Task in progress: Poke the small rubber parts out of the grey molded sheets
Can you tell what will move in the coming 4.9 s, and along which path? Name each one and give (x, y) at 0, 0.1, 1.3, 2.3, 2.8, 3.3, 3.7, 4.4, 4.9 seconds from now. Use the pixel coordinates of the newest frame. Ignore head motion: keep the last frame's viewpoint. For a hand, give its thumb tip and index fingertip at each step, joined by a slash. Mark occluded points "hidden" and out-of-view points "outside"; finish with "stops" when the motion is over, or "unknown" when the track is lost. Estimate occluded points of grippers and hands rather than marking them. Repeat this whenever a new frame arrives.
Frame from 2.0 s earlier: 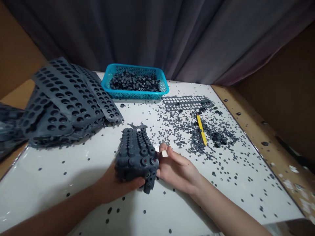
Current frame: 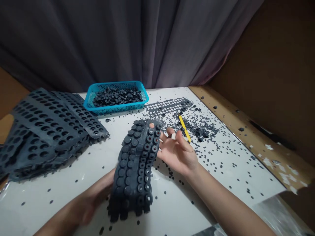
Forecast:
grey molded rubber strip with round studs: (136, 165) (136, 170) (132, 168) (131, 169) (131, 169) (132, 170) (132, 168) (134, 170) (133, 172)
long white poking stick: hidden hidden (185, 166) (183, 165) (184, 169) (184, 185) (189, 164) (184, 170) (183, 174)
right hand: (178, 129)/(170, 135) (177, 130)/(170, 136) (150, 158)/(147, 156) (151, 159)/(149, 156) (149, 159)/(148, 157) (151, 158)/(146, 154) (160, 150)/(157, 150) (152, 160)/(148, 157) (149, 164)/(145, 159)

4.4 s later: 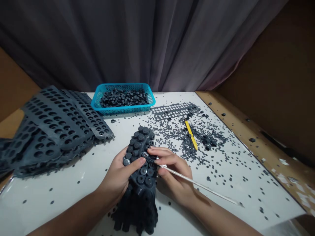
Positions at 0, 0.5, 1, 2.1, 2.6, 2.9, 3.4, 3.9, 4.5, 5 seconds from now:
long white poking stick: (198, 184) (195, 189) (196, 188) (184, 158) (185, 161) (195, 174) (197, 192) (197, 192) (196, 180) (198, 182)
left hand: (146, 156)/(141, 147) (146, 155)/(141, 149) (145, 156)/(141, 150) (149, 169)/(140, 142) (149, 167)/(139, 143) (145, 159)/(138, 142) (143, 157)/(137, 143) (144, 158)/(139, 146) (146, 165)/(139, 145) (148, 167)/(140, 147)
right hand: (161, 169)/(156, 166) (157, 173)/(153, 167) (159, 172)/(155, 167) (170, 153)/(166, 154) (166, 154)/(163, 155) (164, 166)/(159, 164) (158, 179)/(152, 173) (159, 175)/(153, 169) (165, 176)/(158, 170) (165, 181)/(158, 176)

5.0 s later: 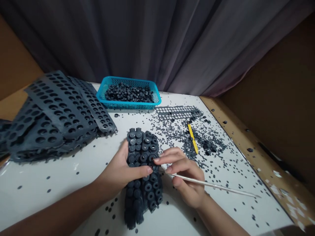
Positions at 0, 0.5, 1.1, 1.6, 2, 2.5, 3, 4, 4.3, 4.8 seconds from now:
grey molded rubber strip with round studs: (142, 176) (141, 174) (141, 175) (140, 175) (141, 175) (144, 176) (142, 168) (141, 167) (141, 166) (140, 164)
long white poking stick: (209, 184) (207, 185) (209, 189) (206, 192) (212, 178) (205, 186) (203, 178) (203, 192) (197, 197) (209, 170)
left hand: (154, 165)/(145, 144) (152, 163)/(143, 143) (153, 162)/(144, 141) (151, 161)/(143, 141) (153, 161)/(142, 140) (152, 157)/(145, 142) (152, 154)/(145, 142) (150, 154)/(144, 141) (150, 154)/(144, 141) (144, 148)/(139, 132)
right hand: (174, 180)/(167, 175) (169, 180)/(162, 173) (168, 176)/(163, 172) (167, 168)/(161, 164) (181, 160)/(176, 156) (165, 174)/(160, 168) (167, 170)/(162, 165) (163, 171)/(156, 167) (162, 165)/(158, 163) (177, 147)/(173, 145)

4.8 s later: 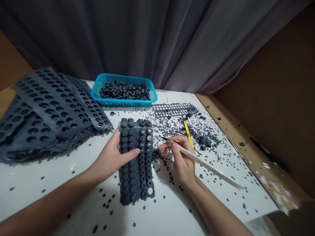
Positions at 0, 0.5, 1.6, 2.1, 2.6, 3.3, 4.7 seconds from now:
grey molded rubber strip with round studs: (136, 161) (135, 157) (133, 152) stops
long white poking stick: (203, 163) (198, 168) (181, 234) outside (177, 212) outside (175, 225)
left hand: (140, 145)/(135, 130) (128, 137)/(129, 124) (118, 213)/(131, 203) (118, 212)/(131, 203) (116, 211)/(133, 202) (116, 213)/(130, 205) (114, 217)/(132, 204)
right hand: (172, 143)/(169, 141) (163, 146)/(162, 146) (139, 216)/(139, 210) (139, 208)/(138, 211) (142, 206)/(138, 201) (139, 206)/(142, 209) (138, 191)/(139, 193)

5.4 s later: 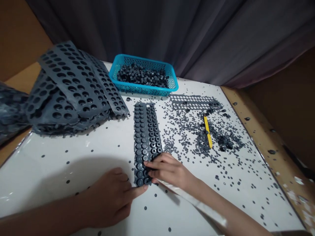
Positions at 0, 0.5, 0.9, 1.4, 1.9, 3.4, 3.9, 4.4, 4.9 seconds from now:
long white poking stick: (190, 199) (191, 182) (188, 191) (190, 158) (187, 162) (185, 163) (189, 175) (188, 181) (188, 169)
left hand: (127, 195)/(146, 187) (126, 196)/(146, 189) (126, 195)/(147, 188) (128, 202)/(149, 194) (145, 205)/(164, 185) (142, 155)/(143, 159) stops
right hand: (151, 179)/(150, 175) (156, 166)/(153, 164) (154, 169)/(151, 168) (160, 149)/(158, 150) (155, 164)/(153, 164) (155, 165)/(153, 163) (154, 169)/(150, 165) (153, 171)/(148, 166) (157, 162)/(154, 159)

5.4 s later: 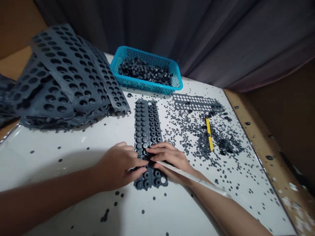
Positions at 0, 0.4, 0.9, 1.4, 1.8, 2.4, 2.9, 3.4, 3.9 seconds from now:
long white poking stick: (191, 178) (188, 193) (186, 165) (183, 180) (184, 159) (181, 153) (186, 153) (184, 149) (182, 146)
right hand: (154, 168)/(151, 162) (152, 162)/(147, 160) (153, 155)/(151, 152) (152, 154)/(148, 152) (152, 148)/(150, 146) (150, 143)/(147, 141) (152, 147)/(150, 147) unknown

